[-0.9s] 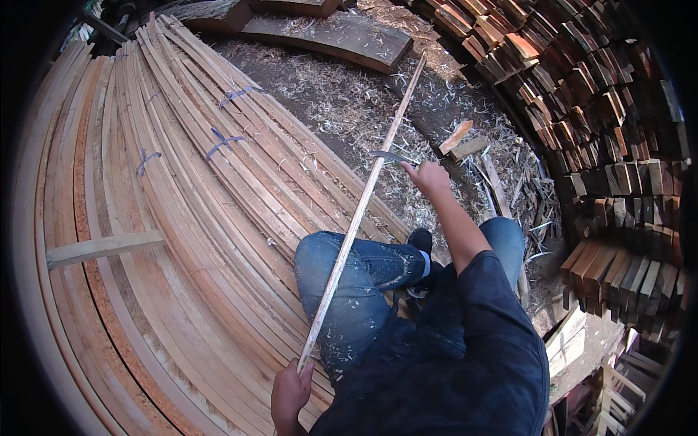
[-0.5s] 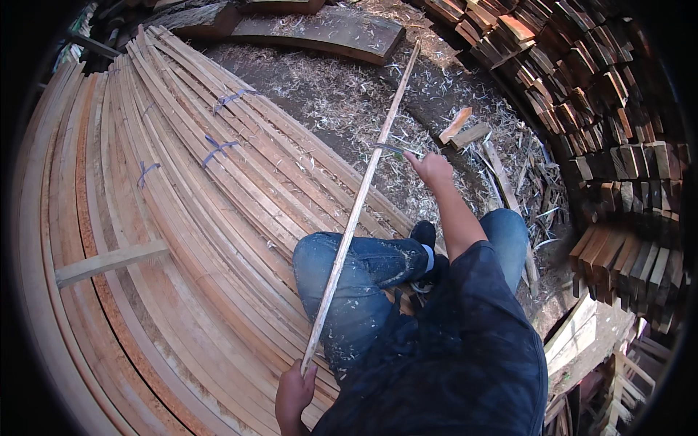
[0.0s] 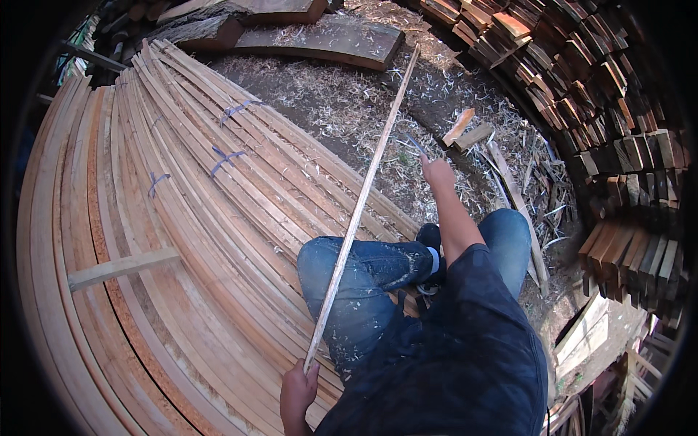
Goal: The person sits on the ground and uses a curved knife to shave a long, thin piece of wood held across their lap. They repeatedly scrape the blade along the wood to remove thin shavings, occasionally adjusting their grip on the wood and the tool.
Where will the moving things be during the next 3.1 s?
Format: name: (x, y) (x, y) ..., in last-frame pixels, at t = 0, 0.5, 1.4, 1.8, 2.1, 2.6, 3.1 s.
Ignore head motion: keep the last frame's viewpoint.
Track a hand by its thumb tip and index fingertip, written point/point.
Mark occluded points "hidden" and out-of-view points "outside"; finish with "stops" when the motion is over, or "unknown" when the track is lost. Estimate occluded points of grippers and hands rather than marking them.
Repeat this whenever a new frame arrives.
long thin wooden strip: (359, 208) (352, 221) (323, 285) (322, 304) (326, 303) (313, 312) (316, 310)
curved knife: (419, 150) (413, 190) (355, 251) (368, 278) (363, 257) (360, 263) (342, 303)
left hand: (320, 367)/(312, 371) (314, 366)/(306, 375) (311, 363)/(297, 361) (307, 385)/(291, 385) (296, 397)/(290, 400) (284, 392)/(281, 395) (286, 393)/(278, 389)
right hand: (421, 155)/(434, 169) (409, 202)/(419, 200) (376, 267)/(374, 275) (384, 296)/(379, 293) (381, 276)/(372, 279) (373, 284)/(364, 289) (365, 304)/(363, 322)

